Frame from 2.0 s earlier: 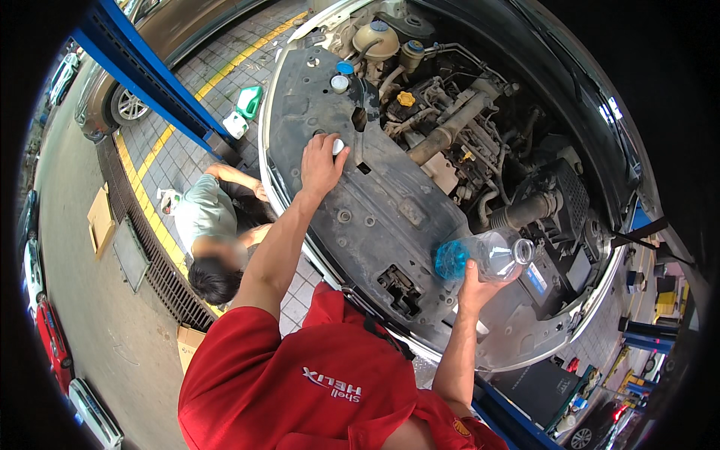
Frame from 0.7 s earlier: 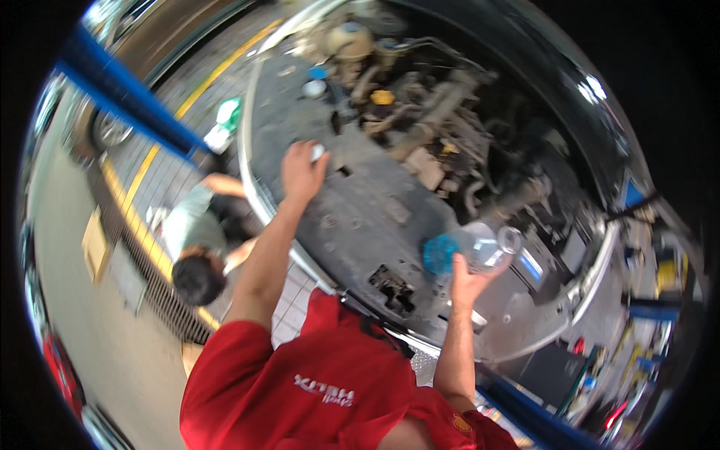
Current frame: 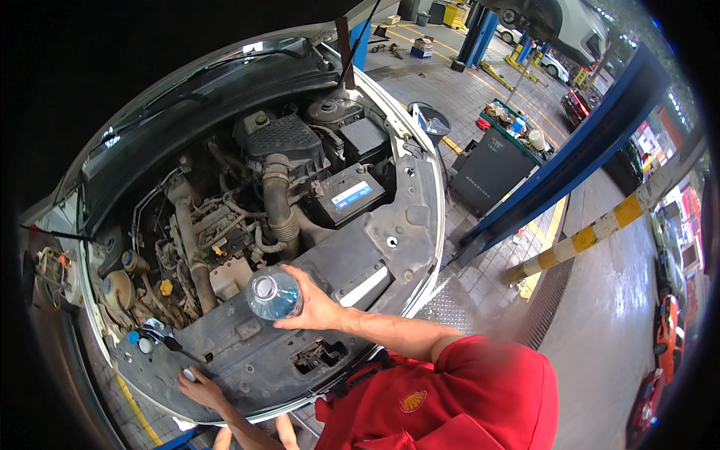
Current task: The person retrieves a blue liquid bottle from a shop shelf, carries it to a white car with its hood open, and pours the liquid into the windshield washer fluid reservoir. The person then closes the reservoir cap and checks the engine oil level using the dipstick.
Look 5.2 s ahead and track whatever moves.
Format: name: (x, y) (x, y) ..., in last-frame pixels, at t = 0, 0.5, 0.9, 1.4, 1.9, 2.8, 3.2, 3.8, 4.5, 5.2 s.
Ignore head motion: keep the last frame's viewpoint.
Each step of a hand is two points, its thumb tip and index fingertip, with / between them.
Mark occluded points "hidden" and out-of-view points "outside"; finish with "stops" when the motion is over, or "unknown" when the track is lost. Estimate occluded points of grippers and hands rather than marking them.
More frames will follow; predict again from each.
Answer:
clear bottle of blue washer fluid: (274, 296) (273, 297) (263, 286) (176, 282) (160, 293) (157, 305) (156, 311) (152, 313) (198, 326) (263, 345)
white bottle cap: (189, 375) (188, 374) (189, 374) (188, 372) (190, 371) (198, 367) (197, 364) (196, 364) (185, 369) (223, 364)
left hand: (189, 367)/(178, 370) (188, 367)/(178, 370) (188, 366)/(178, 370) (187, 363)/(178, 366) (189, 362)/(179, 366) (201, 361)/(189, 364) (201, 359)/(188, 362) (201, 359)/(187, 362) (191, 364)/(175, 362) (238, 374)/(216, 353)
right hand: (279, 327)/(283, 263) (282, 328)/(285, 270) (268, 315)/(269, 261) (195, 310)/(175, 252) (180, 311)/(154, 270) (169, 311)/(140, 285) (169, 315)/(140, 294) (166, 313)/(140, 295) (215, 342)/(179, 297) (292, 358)/(249, 317)

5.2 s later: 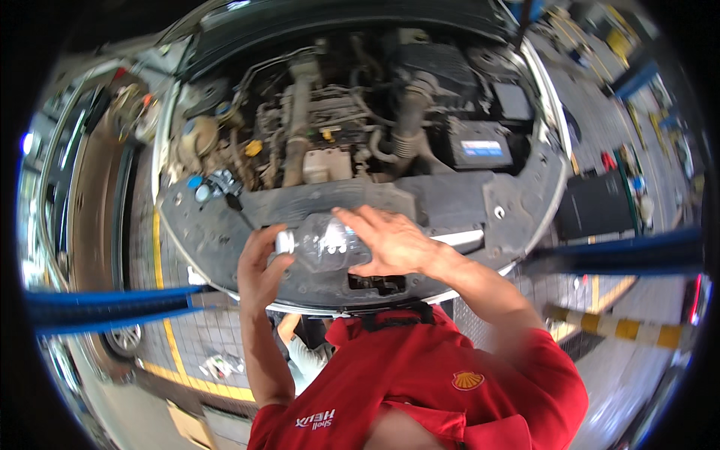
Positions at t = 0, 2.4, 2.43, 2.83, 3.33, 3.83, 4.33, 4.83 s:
clear bottle of blue washer fluid: (338, 242) (399, 216) (397, 217) (428, 231) (529, 255) (541, 266) (580, 289) (594, 279)
white bottle cap: (283, 242) (397, 167) (396, 168) (438, 183) (581, 227) (573, 240) (593, 271) (616, 266)
blue washer reservoir cap: (195, 181) (202, 193) (203, 194) (201, 194) (201, 194) (201, 194) hidden hidden
left hand: (294, 258)/(283, 228) (221, 203)/(204, 194) (221, 203)/(205, 194) (243, 193)/(221, 181) (381, 204)/(361, 183) (357, 190)/(337, 176) (488, 227)/(477, 204) (495, 227)/(486, 208)
right hand: (357, 269)/(340, 208) (392, 245)/(410, 187) (391, 244)/(409, 187) (416, 258)/(448, 201) (512, 260)/(549, 240) (523, 277)/(554, 254) (570, 298)/(589, 284) (594, 282)/(597, 275)

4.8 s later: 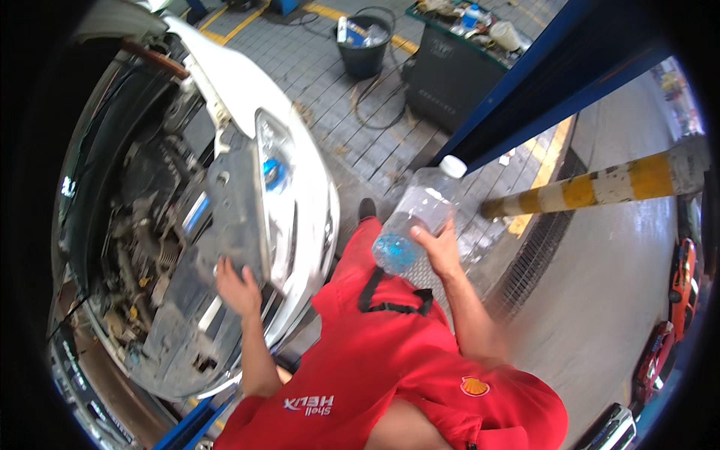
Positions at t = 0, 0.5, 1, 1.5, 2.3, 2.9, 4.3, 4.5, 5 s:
clear bottle of blue washer fluid: (419, 216) (400, 84) (479, 60) (518, 71) (478, 48) (525, 64) (532, 76) (533, 76) hidden
white bottle cap: (452, 168) (405, 68) (503, 44) (545, 63) (499, 39) (544, 49) (550, 66) (554, 67) hidden
left hand: (244, 267)/(226, 258) (224, 220)/(213, 220) (215, 178)/(208, 187) (206, 178)/(205, 196) (205, 169)/(206, 193) (200, 188)/(202, 212) (200, 193)/(203, 217) (201, 194)/(204, 216) (208, 177)/(214, 196)
right hand: (409, 229)/(430, 200) (389, 109)/(410, 91) (469, 52)/(496, 64) (509, 56)/(530, 76) (466, 42)/(493, 55) (512, 54)/(534, 67) (514, 62)/(527, 89) (509, 68)/(513, 87) (426, 18)/(437, 7)

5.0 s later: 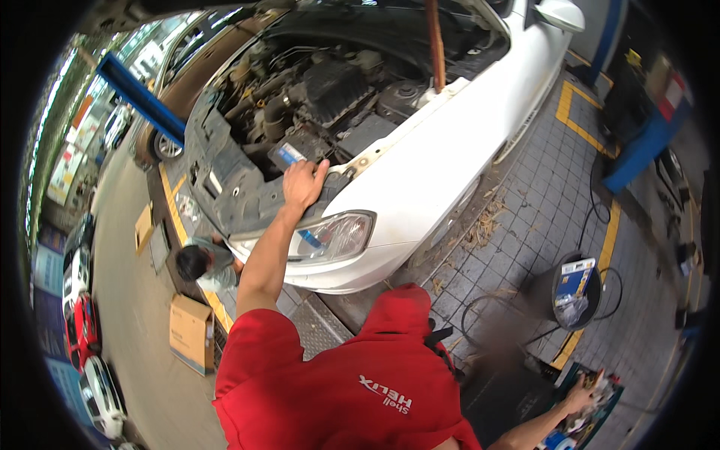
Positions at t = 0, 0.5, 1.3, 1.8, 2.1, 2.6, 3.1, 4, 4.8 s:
dirty work glove with yellow cuff: (599, 388) (613, 410) (333, 262) (225, 277) (193, 313) (152, 362) (148, 348) (126, 263) (139, 193)
left hand: (326, 164)/(315, 173) (330, 165)/(318, 174) (330, 187)/(334, 174) (257, 273)/(258, 267) (223, 308)/(220, 312) (174, 362)/(170, 367) (164, 356)/(164, 355) (139, 269)/(138, 267) (143, 196)/(147, 196)
right hand: (584, 375)/(598, 385) (621, 413)/(617, 419) (395, 263)/(396, 269) (270, 265)/(269, 268) (224, 300)/(225, 302) (175, 357)/(178, 357) (164, 337)/(168, 340) (135, 263)/(138, 267) (146, 192)/(150, 191)

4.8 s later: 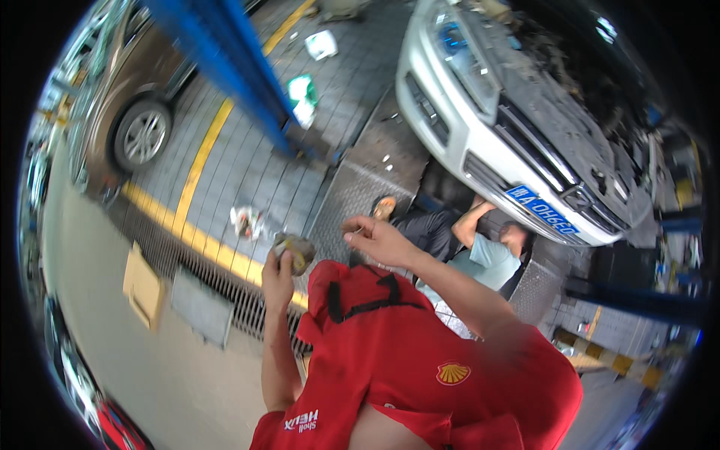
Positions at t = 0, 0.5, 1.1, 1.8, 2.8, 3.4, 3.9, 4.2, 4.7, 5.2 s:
dirty work glove with yellow cuff: (294, 252) (319, 108) (423, 0) (466, 26) (458, 28) (458, 28) (460, 26) (468, 23) (431, 1) outside
oil dipstick with yellow handle: hidden hidden hidden (577, 76) (570, 114) (576, 108) (614, 67) (618, 73) (539, 6) outside
left hand: (286, 252)/(288, 245) (310, 106)/(315, 109) outside (472, 33)/(471, 27) (463, 40)/(464, 31) (461, 36)/(461, 29) (463, 32)/(462, 27) (473, 27)/(470, 27) outside outside
right hand: (347, 238)/(342, 230) (376, 139)/(377, 141) (463, 131)/(460, 136) (592, 98)/(587, 103) (565, 118)/(562, 122) (577, 111)/(575, 122) (631, 77)/(626, 84) (637, 82)/(631, 91) unknown

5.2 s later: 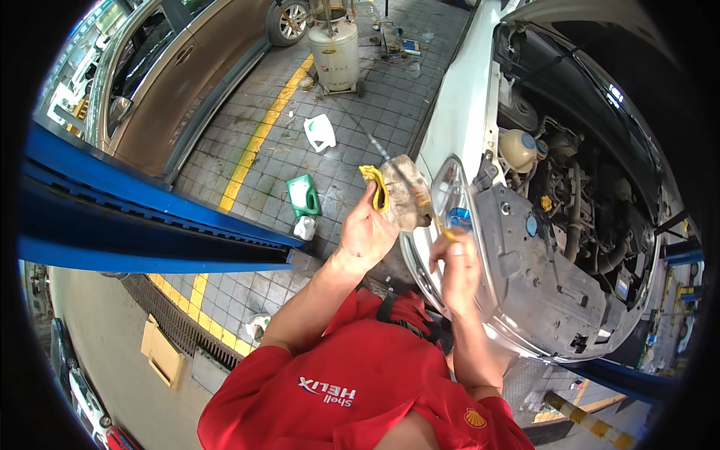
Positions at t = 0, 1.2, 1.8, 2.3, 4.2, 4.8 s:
dirty work glove with yellow cuff: (399, 192) (331, 123) (295, 97) (305, 114) (416, 117) (518, 198)
oil dipstick with yellow handle: (407, 183) (407, 204) (401, 200) (392, 200) (537, 249) (618, 325)
left hand: (367, 181)/(399, 168) (310, 106)/(314, 107) (257, 99)/(275, 82) (270, 103)/(286, 91) (410, 94)/(420, 95) (511, 203)/(507, 195)
right hand: (456, 243)/(442, 249) (487, 292)/(487, 305) (512, 281)/(505, 306) (509, 294)/(500, 315) (570, 327)/(557, 338) (611, 393)/(601, 396)

